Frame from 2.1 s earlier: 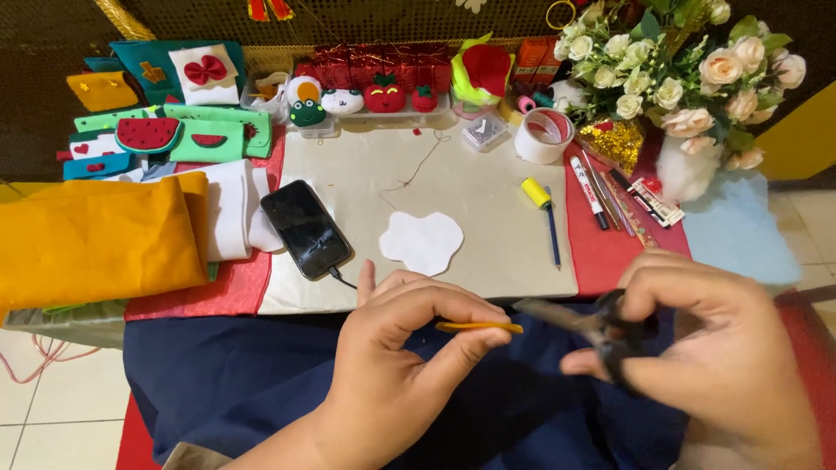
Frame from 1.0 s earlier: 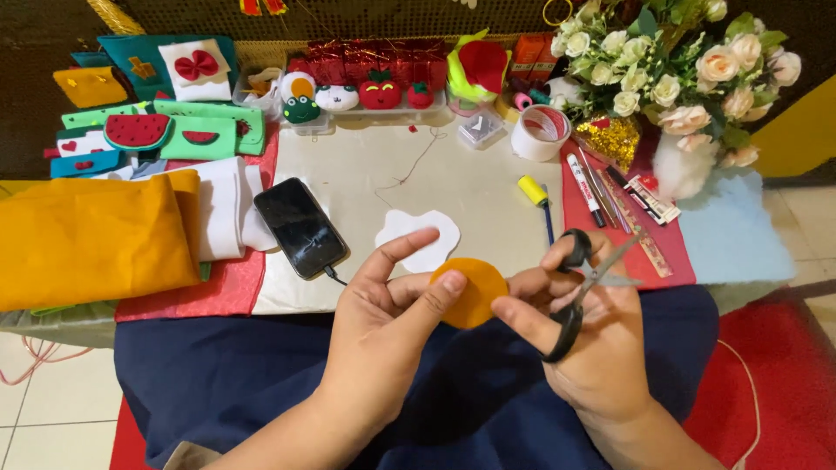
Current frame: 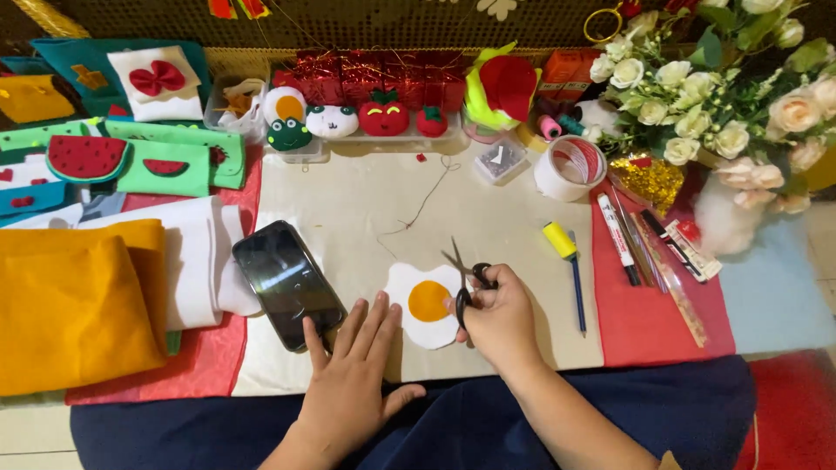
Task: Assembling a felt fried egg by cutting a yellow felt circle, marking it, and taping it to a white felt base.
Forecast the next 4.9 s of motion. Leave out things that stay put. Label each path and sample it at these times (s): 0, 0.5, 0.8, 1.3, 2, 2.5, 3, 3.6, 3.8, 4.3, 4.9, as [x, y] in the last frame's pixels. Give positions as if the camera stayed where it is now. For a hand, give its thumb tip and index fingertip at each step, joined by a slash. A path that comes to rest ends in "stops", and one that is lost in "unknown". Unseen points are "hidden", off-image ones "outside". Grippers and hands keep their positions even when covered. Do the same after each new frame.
black-handled scissors: [466, 277] [463, 281] [463, 281] [504, 279] [530, 282] [502, 271] stops
left hand: [428, 390]/[395, 307] [458, 397]/[415, 291] [465, 402]/[437, 294] [480, 404]/[445, 293] [459, 421]/[423, 310] [460, 381]/[428, 292] [459, 377]/[427, 283] [452, 380]/[428, 312] [450, 387]/[426, 315] [474, 410]/[449, 290] [343, 337]/[240, 258]
right hand: [447, 299]/[475, 288] [445, 304]/[473, 290] [446, 301]/[473, 286] [479, 297]/[509, 284] [510, 315]/[541, 273] [472, 340]/[448, 308] [462, 362]/[444, 321] [449, 310]/[429, 289] [453, 311]/[437, 283] [493, 307]/[495, 273] [684, 312]/[716, 297]

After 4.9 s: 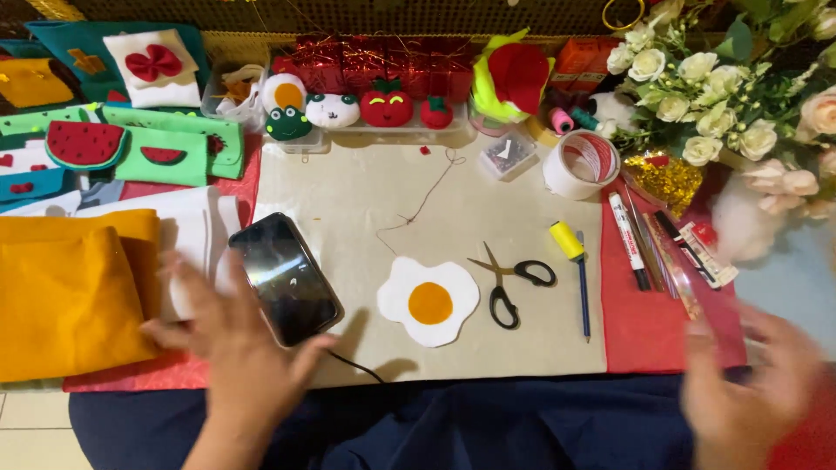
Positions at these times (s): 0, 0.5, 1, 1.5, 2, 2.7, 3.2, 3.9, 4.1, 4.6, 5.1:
white tape roll: [581, 164] [581, 164] [581, 164] [581, 164] [581, 164] [581, 164] [581, 164] [582, 164] [591, 173] [553, 328] [507, 397]
left hand: [337, 339]/[232, 254] [424, 396]/[420, 332] [425, 394]/[417, 335] [426, 396]/[416, 336] [426, 398]/[415, 337] [428, 398]/[417, 336] [428, 398]/[414, 335] [462, 406]/[456, 308] [463, 409]/[459, 312] outside/[519, 384] [454, 421]/[453, 440]
right hand: [697, 325]/[733, 310] [461, 368]/[444, 330] [443, 292]/[447, 286] [445, 286]/[446, 289] [443, 286]/[445, 284] [445, 285]/[444, 287] [448, 321]/[427, 286] [562, 193]/[574, 164] [588, 207]/[592, 194] [613, 351]/[578, 324] [562, 428]/[535, 413]

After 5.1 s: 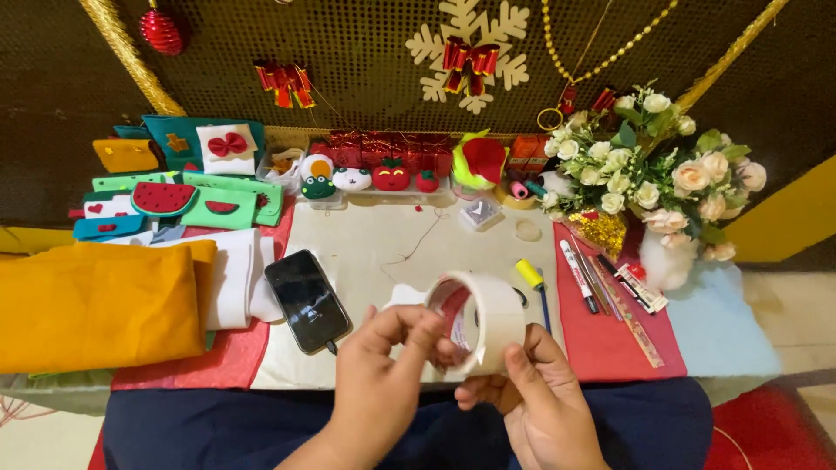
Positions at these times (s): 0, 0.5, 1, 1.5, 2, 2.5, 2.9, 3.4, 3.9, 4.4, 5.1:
white tape roll: [475, 325] [483, 316] [484, 318] [486, 318] [486, 324] [485, 330] [493, 333] [483, 333] [483, 331] [480, 354] [475, 356]
left hand: [440, 324]/[440, 343] [455, 337]/[450, 340] [448, 333]/[441, 335] [471, 369]/[450, 335] [411, 317]/[378, 292] [449, 364]/[448, 362] [422, 342]/[376, 340] [432, 363]/[408, 395] [418, 341]/[388, 352] [444, 381]/[451, 360] [447, 387]/[454, 357]
right hand: [514, 349]/[497, 350] [497, 354]/[495, 363] [494, 358]/[489, 360] [493, 359]/[483, 356] [525, 348]/[504, 334] [535, 351]/[501, 329] [550, 348]/[499, 332] [536, 346]/[492, 320] [541, 347]/[491, 327] [537, 375]/[511, 371] [526, 378]/[500, 375]

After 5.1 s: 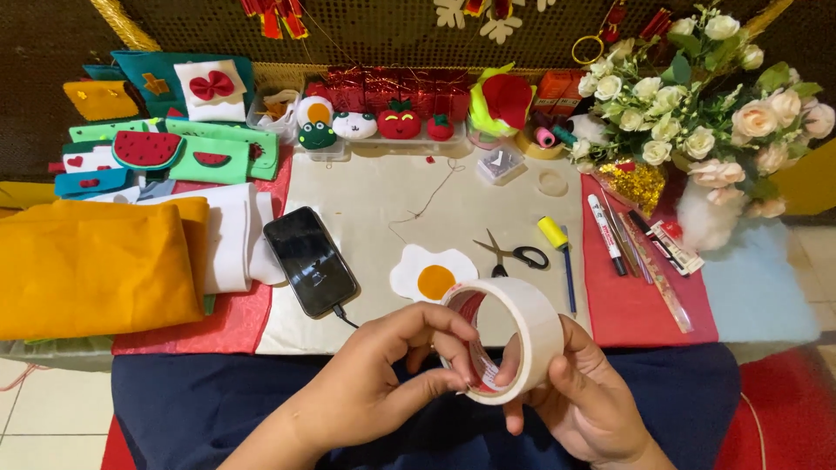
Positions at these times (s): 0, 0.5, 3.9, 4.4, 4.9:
white tape roll: [499, 339] [551, 298] hidden hidden [566, 271]
left hand: [467, 376]/[475, 339] [342, 231]/[348, 223] [276, 124]/[270, 125] [278, 122]/[280, 126] [269, 119]/[272, 115]
right hand: [558, 363]/[524, 354] [605, 323]/[565, 294] unknown

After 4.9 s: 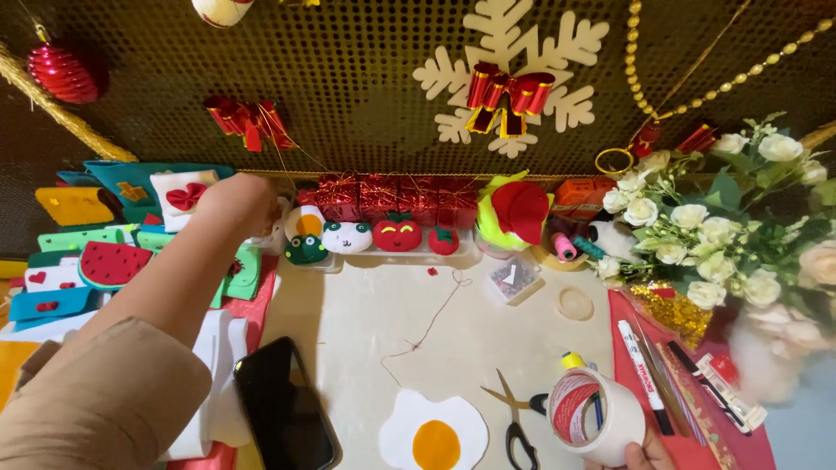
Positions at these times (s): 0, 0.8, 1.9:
white tape roll: [594, 414] [591, 409] [627, 415]
left hand: [256, 224]/[261, 215] [257, 219]/[263, 192] [251, 207]/[257, 183]
right hand: [630, 443]/[624, 403] [625, 434]/[611, 397] [678, 432]/[623, 401]

